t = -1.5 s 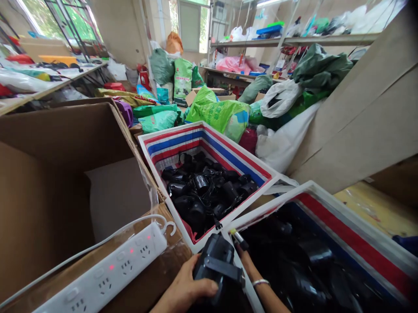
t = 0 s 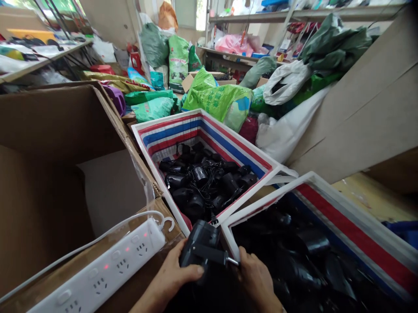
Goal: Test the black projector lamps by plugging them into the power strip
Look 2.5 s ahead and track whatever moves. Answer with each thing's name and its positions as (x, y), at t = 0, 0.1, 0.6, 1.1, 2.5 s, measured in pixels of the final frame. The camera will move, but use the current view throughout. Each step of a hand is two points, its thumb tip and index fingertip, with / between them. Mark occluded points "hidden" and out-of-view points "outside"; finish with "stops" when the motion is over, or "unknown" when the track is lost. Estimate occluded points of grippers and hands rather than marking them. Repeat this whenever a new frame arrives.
black projector lamp: (200, 250) (200, 252) (201, 246) (222, 244) (218, 251)
small mallet with yellow tip: (233, 261) (233, 262) (235, 270) hidden (266, 243)
left hand: (201, 269)/(200, 241) (200, 271)/(199, 242) (201, 271)/(199, 239) (215, 273)/(215, 230) (211, 276)/(210, 238)
right hand: (245, 265)/(240, 263) (245, 264)/(240, 263) (246, 283)/(245, 280) unknown

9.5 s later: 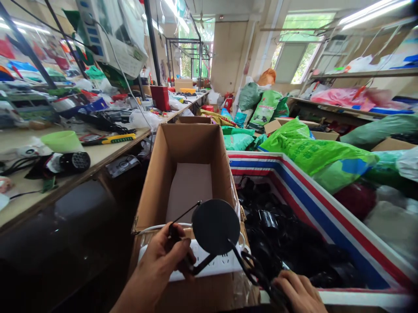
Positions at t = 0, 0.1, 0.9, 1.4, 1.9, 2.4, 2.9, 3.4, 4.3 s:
black projector lamp: (214, 228) (213, 229) (196, 210) (188, 206) (184, 205) (178, 205) stops
left hand: (192, 235)/(185, 238) (191, 237)/(183, 240) (177, 227)/(168, 229) (176, 222)/(168, 224) (179, 215)/(175, 213) (173, 216)/(171, 217) (173, 218)/(170, 221) (172, 219)/(169, 219) (167, 217)/(163, 217)

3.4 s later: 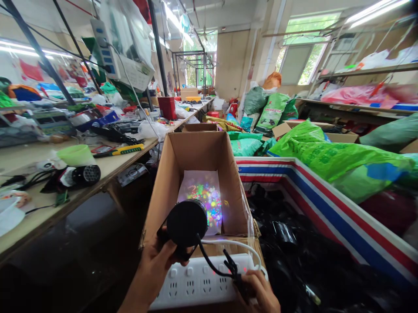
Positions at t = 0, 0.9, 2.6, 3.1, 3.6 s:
black projector lamp: (187, 223) (186, 222) (238, 266) (252, 280) (255, 311)
left hand: (180, 238)/(177, 236) (175, 235)/(171, 234) (218, 295)/(226, 289) (221, 304)/(236, 279) outside/(234, 274)
right hand: (239, 285)/(239, 283) (240, 283)/(239, 282) (250, 289)/(258, 254) unknown

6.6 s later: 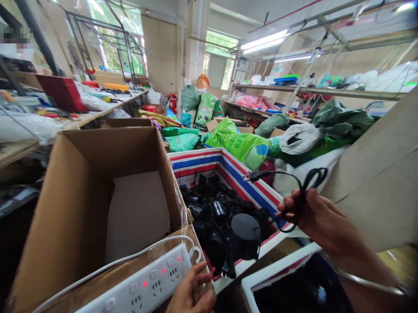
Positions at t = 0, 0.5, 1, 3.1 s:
black projector lamp: (246, 237) (208, 282) (205, 278) (144, 259)
right hand: (311, 191)/(296, 198) outside/(218, 240) (206, 295)/(213, 247) unknown

